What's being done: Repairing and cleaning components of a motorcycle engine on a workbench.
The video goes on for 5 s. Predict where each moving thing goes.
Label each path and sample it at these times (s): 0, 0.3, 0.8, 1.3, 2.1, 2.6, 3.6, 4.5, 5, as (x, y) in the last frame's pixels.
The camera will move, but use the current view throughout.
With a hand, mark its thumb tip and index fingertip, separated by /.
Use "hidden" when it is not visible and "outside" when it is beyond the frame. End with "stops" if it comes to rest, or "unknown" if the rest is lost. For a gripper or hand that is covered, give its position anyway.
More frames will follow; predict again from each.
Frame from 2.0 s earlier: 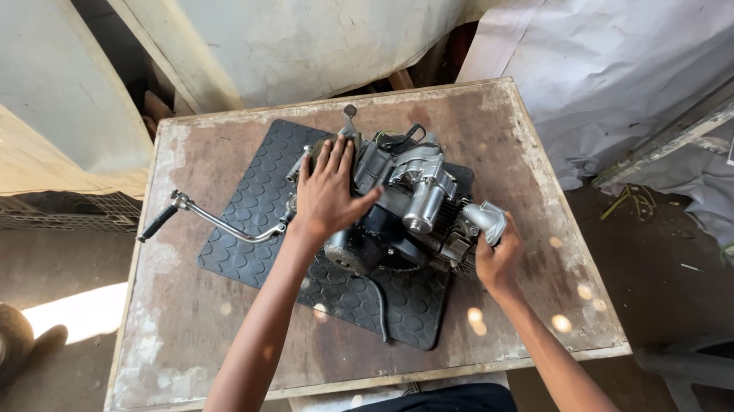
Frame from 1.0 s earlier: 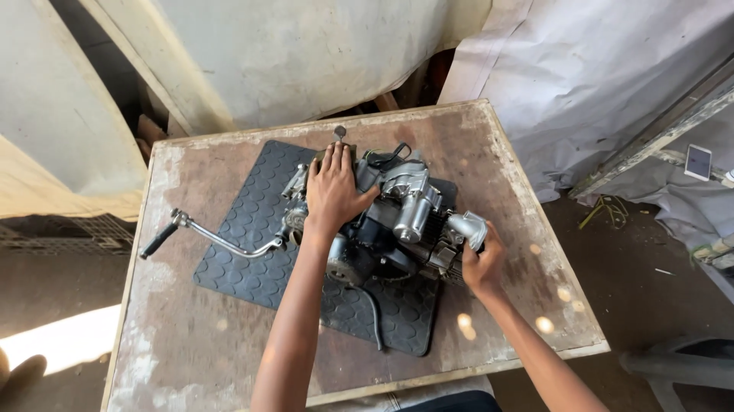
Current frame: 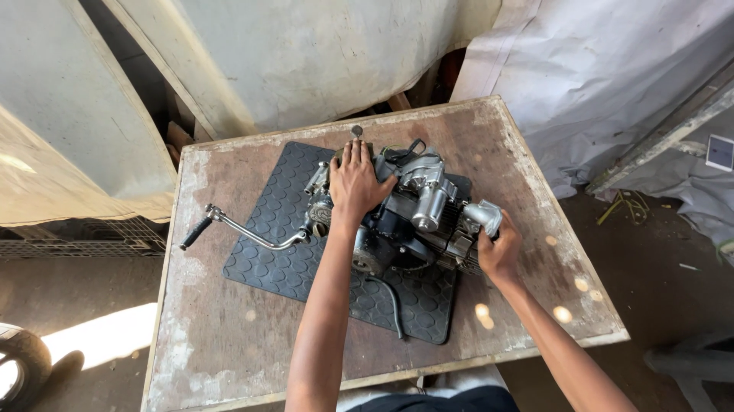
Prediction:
left hand: (394, 176)/(362, 142) (390, 175)/(363, 143) (387, 174)/(362, 141) (379, 173)/(362, 142) (382, 179)/(365, 150) (386, 179)/(365, 151) (394, 187)/(375, 147) (390, 189)/(373, 156) (382, 185)/(373, 159)

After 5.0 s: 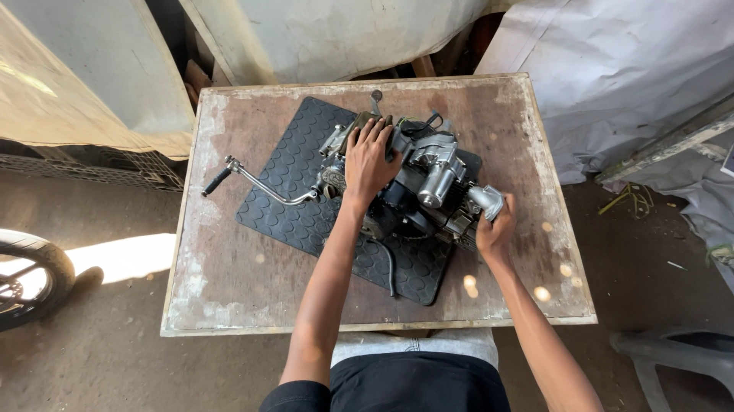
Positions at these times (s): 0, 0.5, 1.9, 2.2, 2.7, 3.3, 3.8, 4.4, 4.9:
olive green cleaning cloth: (367, 128) (376, 148) (397, 147) (397, 147) (387, 134) (400, 141) (391, 163) (398, 178) (440, 108)
left hand: (396, 151)/(390, 124) (399, 191)/(393, 148) (383, 118)/(372, 104) (344, 126)/(341, 129) (333, 137)/(340, 136) (332, 141)/(341, 137) stops
right hand: (484, 208)/(482, 196) (483, 209)/(481, 195) (483, 205)/(478, 198) (496, 181)/(486, 176) (360, 135)/(385, 110) (361, 148)/(389, 119) (353, 172)/(383, 146) (387, 206)/(383, 157) (436, 137)/(442, 99)

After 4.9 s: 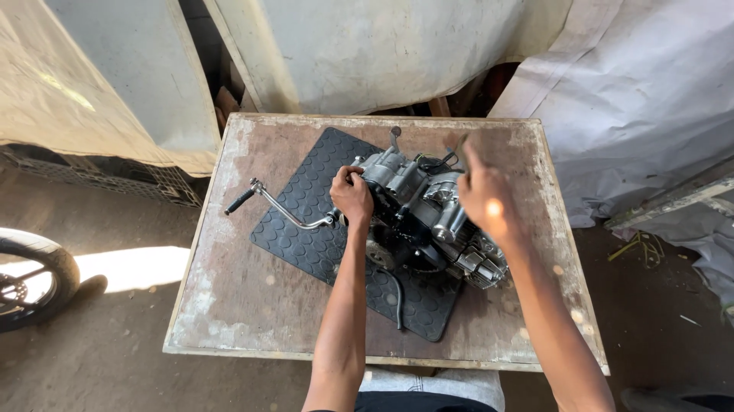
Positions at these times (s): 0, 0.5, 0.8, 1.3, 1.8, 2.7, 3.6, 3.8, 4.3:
olive green cleaning cloth: (464, 152) (450, 178) (459, 184) (461, 179) (458, 179) (462, 178) (462, 173) (458, 185) (449, 173)
right hand: (460, 179)/(466, 143) (418, 188)/(435, 172) (440, 201)/(457, 179) (438, 186)/(443, 169) (438, 202)/(453, 173) (435, 186)/(453, 165) (438, 179)/(451, 163) (436, 202)/(452, 182) (418, 184)/(436, 172)

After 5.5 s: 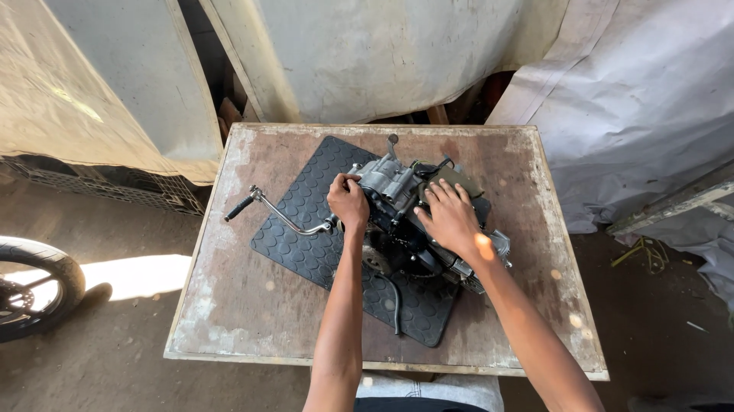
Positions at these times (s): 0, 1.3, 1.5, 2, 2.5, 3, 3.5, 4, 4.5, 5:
olive green cleaning cloth: (452, 188) (449, 199) (447, 188) (445, 194) (452, 189) (454, 206) (457, 184) (451, 211) (458, 197) (455, 195)
right hand: (419, 212)/(428, 191) (425, 220)/(442, 201) (422, 200)/(436, 184) (432, 207)/(435, 187) (431, 201)/(440, 179) (430, 232)/(445, 200) (427, 191)/(447, 173) (424, 229)/(451, 199) (429, 208)/(468, 185) (415, 208)/(461, 185)

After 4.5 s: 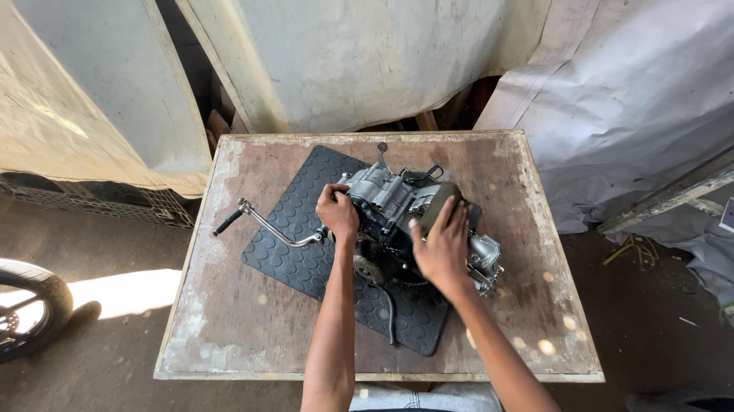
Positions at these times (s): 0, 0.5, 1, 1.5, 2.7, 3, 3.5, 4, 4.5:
olive green cleaning cloth: (443, 208) (439, 205) (451, 198) (437, 214) (439, 212) (442, 207) (429, 234) (390, 201) (390, 201)
right hand: (413, 220)/(451, 196) (400, 220)/(445, 196) (420, 208)/(448, 184) (406, 233)/(438, 196) (410, 234)/(440, 198) (413, 222)/(439, 191) (429, 261)/(422, 231) (417, 176)/(413, 163) (462, 211)/(465, 210)

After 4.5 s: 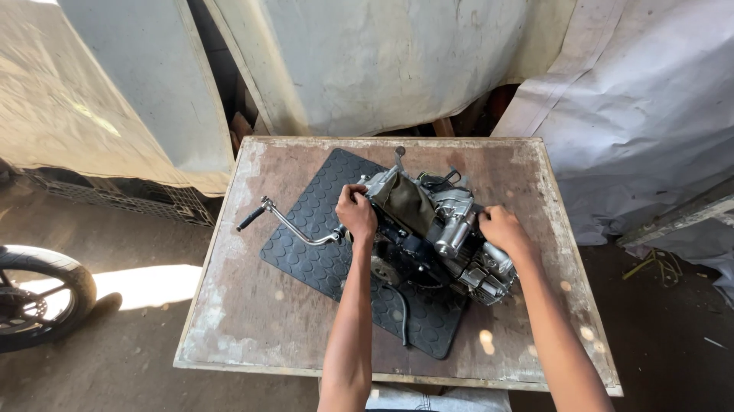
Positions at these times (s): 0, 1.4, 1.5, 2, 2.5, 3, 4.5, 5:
olive green cleaning cloth: (405, 201) (382, 181) (385, 183) (384, 198) (388, 178) (385, 192) (387, 192) (392, 192)
left hand: (354, 197)/(366, 192) (408, 164)/(383, 156) (410, 166)/(385, 158) (413, 193)/(390, 173) (410, 162)/(387, 155) (405, 176)/(386, 166) (426, 208)/(403, 178) (429, 225)/(414, 187)

